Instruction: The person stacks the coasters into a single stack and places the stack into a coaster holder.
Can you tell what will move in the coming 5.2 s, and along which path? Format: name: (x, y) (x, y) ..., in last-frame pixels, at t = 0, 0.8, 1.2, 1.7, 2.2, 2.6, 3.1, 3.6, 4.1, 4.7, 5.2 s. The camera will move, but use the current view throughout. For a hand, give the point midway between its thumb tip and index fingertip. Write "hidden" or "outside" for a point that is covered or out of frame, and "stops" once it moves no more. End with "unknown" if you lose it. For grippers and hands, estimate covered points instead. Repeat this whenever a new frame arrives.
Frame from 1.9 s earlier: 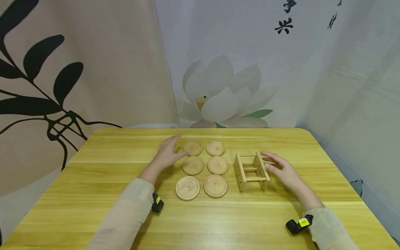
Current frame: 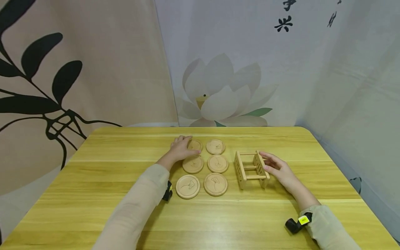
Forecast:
round wooden coaster: (193, 147) (193, 147) (193, 146) (194, 144) (193, 142) (194, 144) (194, 151) (194, 160) (193, 168) (191, 179) (190, 183)
left hand: (193, 143) (194, 144) (194, 144) (193, 143) (193, 141) (193, 144) (194, 150) (195, 159) (194, 167) (192, 179) (190, 183)

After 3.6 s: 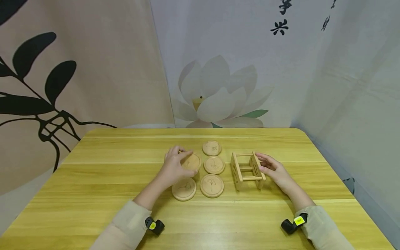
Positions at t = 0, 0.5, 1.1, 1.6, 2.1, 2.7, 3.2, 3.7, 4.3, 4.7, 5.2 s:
round wooden coaster: (190, 162) (189, 171) (187, 182) (186, 186) (186, 187) (186, 187) (181, 185) stops
left hand: (191, 160) (190, 169) (188, 181) (186, 185) (186, 186) (186, 186) (188, 184) (196, 182) (210, 184) (214, 186) (214, 188)

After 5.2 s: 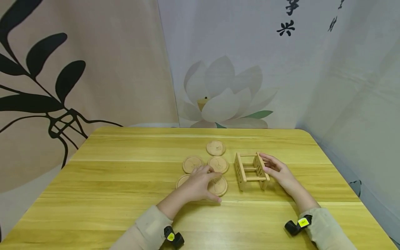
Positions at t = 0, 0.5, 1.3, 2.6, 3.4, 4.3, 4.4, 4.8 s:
round wooden coaster: (216, 185) (217, 186) (218, 185) (204, 180) (193, 181) (190, 182) stops
left hand: (218, 188) (219, 187) (218, 186) (206, 181) (194, 183) (191, 183) stops

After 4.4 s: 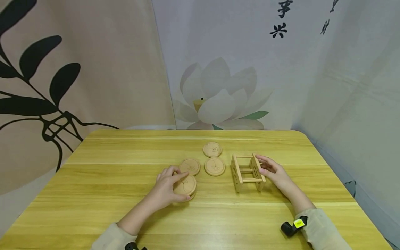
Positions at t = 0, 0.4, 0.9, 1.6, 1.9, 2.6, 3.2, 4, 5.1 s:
left hand: (186, 185) (185, 187) (185, 187) (185, 179) (188, 176) (197, 170) (199, 165) (194, 160) (194, 163)

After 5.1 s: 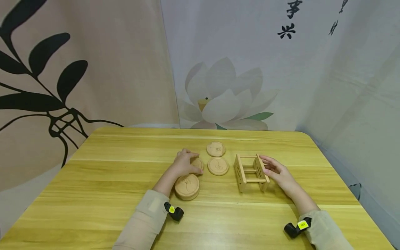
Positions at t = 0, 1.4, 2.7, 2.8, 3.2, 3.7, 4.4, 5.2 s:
round wooden coaster: (194, 165) (193, 161) (197, 161) (197, 162) (195, 169) (191, 176) (189, 182) (188, 182)
left hand: (198, 162) (195, 159) (200, 160) (199, 161) (198, 167) (194, 175) (192, 182) (192, 182)

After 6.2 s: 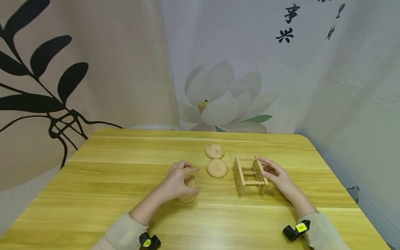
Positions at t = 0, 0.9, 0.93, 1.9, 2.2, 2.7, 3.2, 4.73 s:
left hand: (196, 180) (218, 167) (218, 167) (220, 165) (218, 165) (216, 164) (216, 165) (219, 166)

